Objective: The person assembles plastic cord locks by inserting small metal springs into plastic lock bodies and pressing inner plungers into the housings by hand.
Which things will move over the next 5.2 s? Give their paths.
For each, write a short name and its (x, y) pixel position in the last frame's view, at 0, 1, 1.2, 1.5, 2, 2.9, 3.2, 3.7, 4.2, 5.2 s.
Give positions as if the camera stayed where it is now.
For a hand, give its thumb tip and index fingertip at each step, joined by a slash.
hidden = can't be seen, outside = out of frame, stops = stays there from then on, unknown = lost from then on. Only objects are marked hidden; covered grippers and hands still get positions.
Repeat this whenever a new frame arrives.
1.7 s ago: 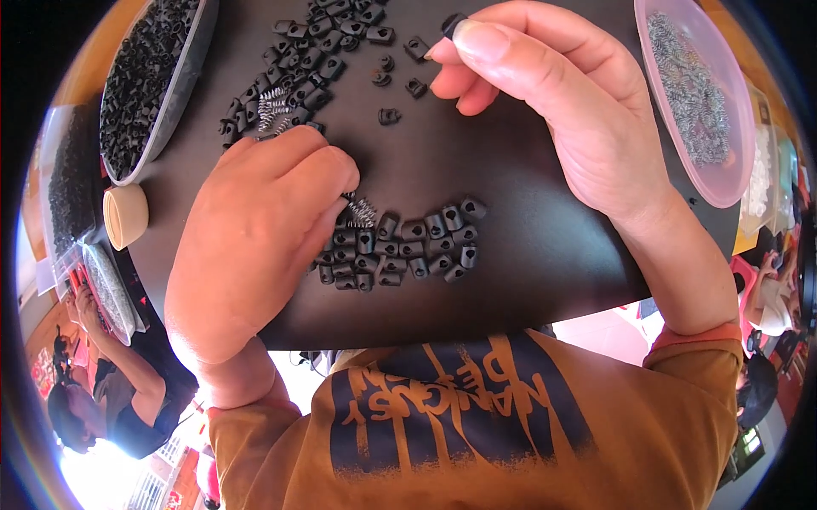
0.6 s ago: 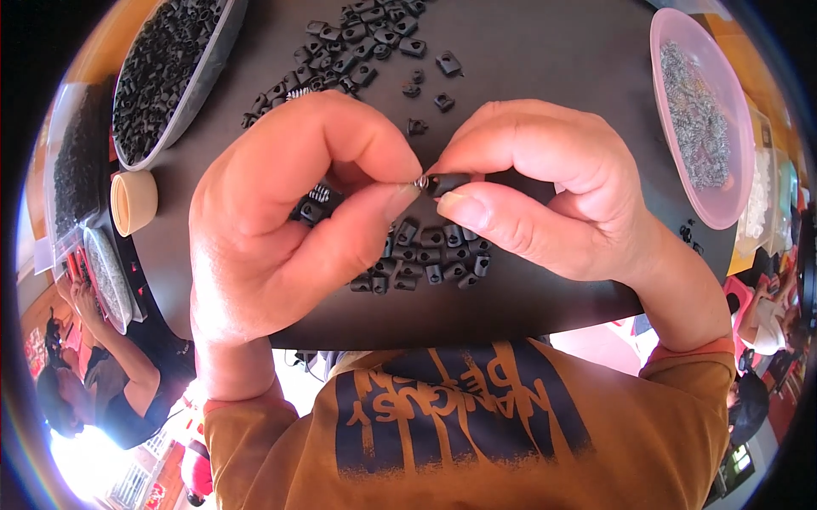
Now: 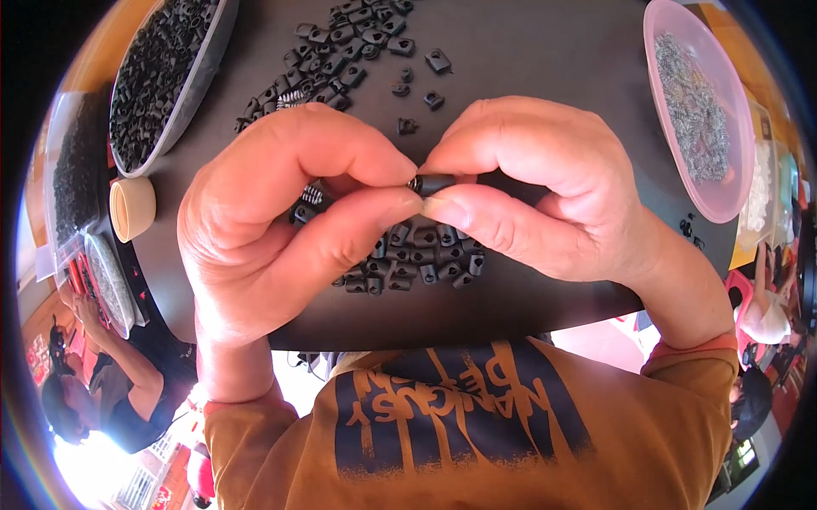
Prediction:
black plastic cord lock body: (434, 185) (432, 180) (431, 185) (426, 182) (509, 15) (443, 135) (436, 140) (436, 142) (437, 159) (435, 176)
small metal spring: (414, 185) (424, 181) hidden hidden hidden (433, 134) (425, 139) (427, 141) hidden hidden
small black plastic plunger: (401, 89) (401, 89) (401, 89) (401, 89) (401, 89) (416, 129) (393, 121) (394, 127) (417, 149) (422, 173)
left hand: (391, 220)/(382, 182) (406, 202)/(394, 161) (410, 211)/(399, 171) (401, 206)/(395, 166) (382, 104)/(385, 85) (384, 130)/(397, 110) (369, 127)/(380, 103) (366, 129)/(391, 88) (395, 151)/(393, 124) (382, 186)/(404, 162)
right hand: (445, 213)/(441, 188) (455, 194)/(451, 164) (454, 202)/(453, 169) (436, 212)/(433, 173) (523, 28)/(486, 53) (449, 158)/(441, 138) (447, 167)/(443, 143) (449, 166)/(441, 145) (441, 188)/(445, 161) (435, 205)/(451, 176)

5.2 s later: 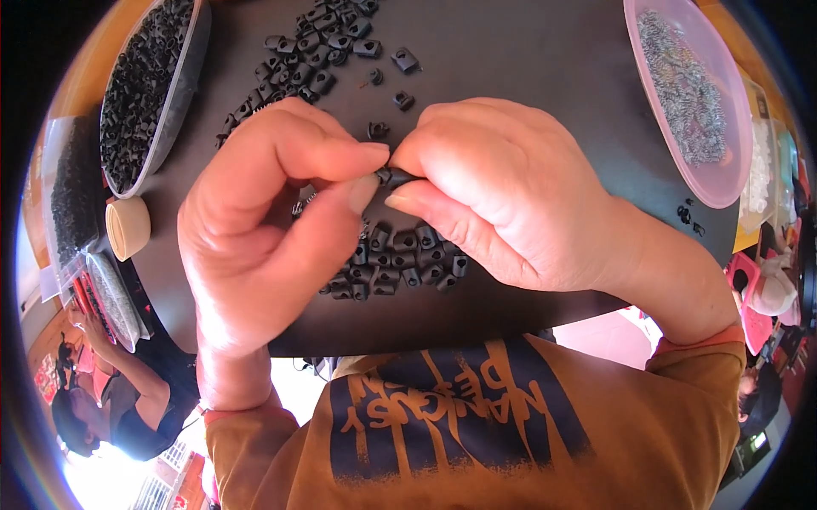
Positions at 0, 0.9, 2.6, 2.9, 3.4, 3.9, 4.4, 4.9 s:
black plastic cord lock body: (401, 177) (419, 172) (417, 181) (409, 176) outside hidden hidden hidden
small black plastic plunger: (382, 176) (393, 169) (410, 176) (402, 171) hidden hidden hidden hidden
small black plastic plunger: (375, 76) (375, 76) (375, 76) (375, 76) (375, 76) (375, 76) (386, 88) (396, 98)
left hand: (346, 193)/(363, 167) (365, 187)/(382, 138) (407, 206)/(415, 125) (399, 197)/(398, 124) (384, 40)/outside outside (345, 108)/(363, 77) (372, 118)/(376, 99)
right hand: (403, 207)/(418, 176) (414, 197)/(428, 157) (444, 174)/(410, 207) (433, 154)/(434, 218) (429, 100)/(423, 133) outside/(449, 15) outside/(478, 19) outside/(467, 40)

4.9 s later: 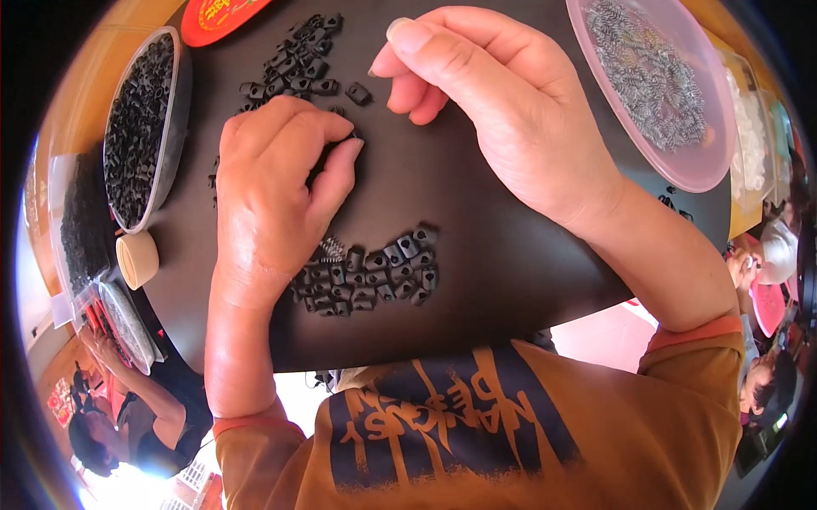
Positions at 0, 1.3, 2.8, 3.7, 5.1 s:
black plastic cord lock body: (359, 93) hidden (356, 180) (373, 194) (371, 196)
small metal spring: hidden hidden (301, 194) (338, 205) (372, 193)
small black plastic plunger: (350, 135) (328, 139) stops
left hand: (341, 150)/(342, 134) (247, 229)/(246, 207) (294, 222)/(284, 194) (318, 222)/(304, 188) (354, 217)/(343, 193)
right hand: (419, 22)/(400, 72) (398, 89)/(410, 75) (369, 204)/(334, 176) (382, 212)/(373, 161) (399, 208)/(384, 148)

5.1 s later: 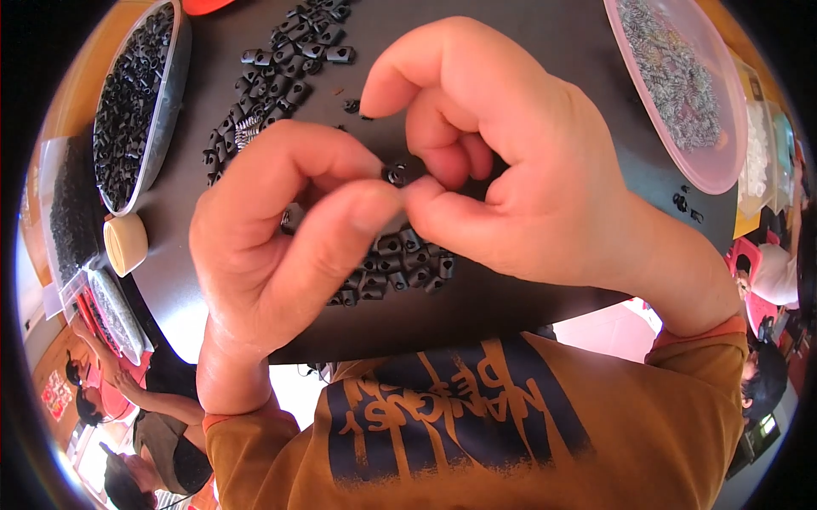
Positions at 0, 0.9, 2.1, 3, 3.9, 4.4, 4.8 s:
black plastic cord lock body: (396, 173) (370, 184) (391, 111) (376, 158) (394, 149) stops
small metal spring: (396, 171) hidden (385, 109) hidden hidden hidden hidden
small black plastic plunger: (351, 106) (351, 106) (313, 113) (353, 155) (376, 149) (366, 149) (382, 148)
left hand: (378, 196)/(359, 170) (335, 199)/(343, 159) (302, 126)/(317, 86) (323, 169)/(353, 124) (341, 168)/(367, 124) (343, 160)/(364, 122) (349, 159)/(374, 125)
right hand: (422, 189)/(413, 121) (391, 209)/(396, 186) (415, 139)/(402, 152) (388, 189)/(419, 177) (403, 177)/(419, 165) (404, 179)/(420, 168) (396, 170)/(421, 163)

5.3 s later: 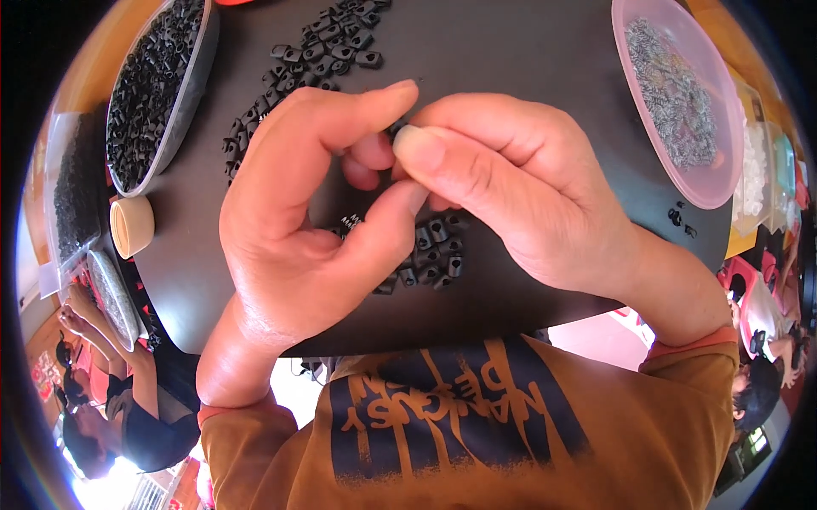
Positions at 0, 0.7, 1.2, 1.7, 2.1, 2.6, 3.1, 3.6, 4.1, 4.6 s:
black plastic cord lock body: (400, 131) (394, 147) (392, 146) (353, 131) hidden hidden hidden hidden hidden hidden
black plastic cord lock body: (368, 59) (368, 59) (368, 59) (368, 59) (368, 59) (368, 59) (368, 59) (376, 66) (402, 92) (430, 77)
left hand: (382, 181)/(400, 95) (383, 168)/(388, 99) (387, 165)/(390, 97) (356, 162)/(356, 109) unknown
right hand: (416, 152)/(406, 184) (436, 137)/(387, 186) (429, 139)/(385, 192) (385, 132)/(350, 186) (378, 110)/(355, 164) (477, 12)/(428, 61) (477, 13)/(424, 56) (436, 41)/(421, 68) (396, 131)/(397, 112) (437, 110)/(435, 82)

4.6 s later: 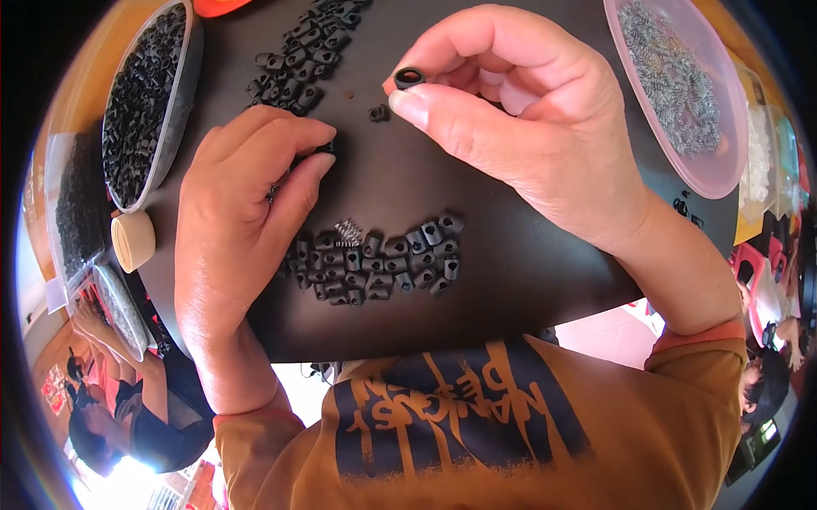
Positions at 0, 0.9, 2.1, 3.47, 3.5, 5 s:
black plastic cord lock body: (408, 79) (399, 89) (370, 186) hidden hidden hidden
small metal spring: hidden hidden (350, 199) (424, 129) (424, 129) hidden
small metal spring: hidden hidden (353, 210) (588, 226) stops
left hand: (307, 157)/(314, 134) (328, 227)/(331, 214) (325, 227)/(331, 181) (415, 214)/(429, 190) (434, 227)/(454, 203) (437, 151)/(463, 128)
right hand: (424, 110)/(420, 82) (413, 118)/(417, 90) (388, 212)/(374, 180) outside outside outside/(436, 3)

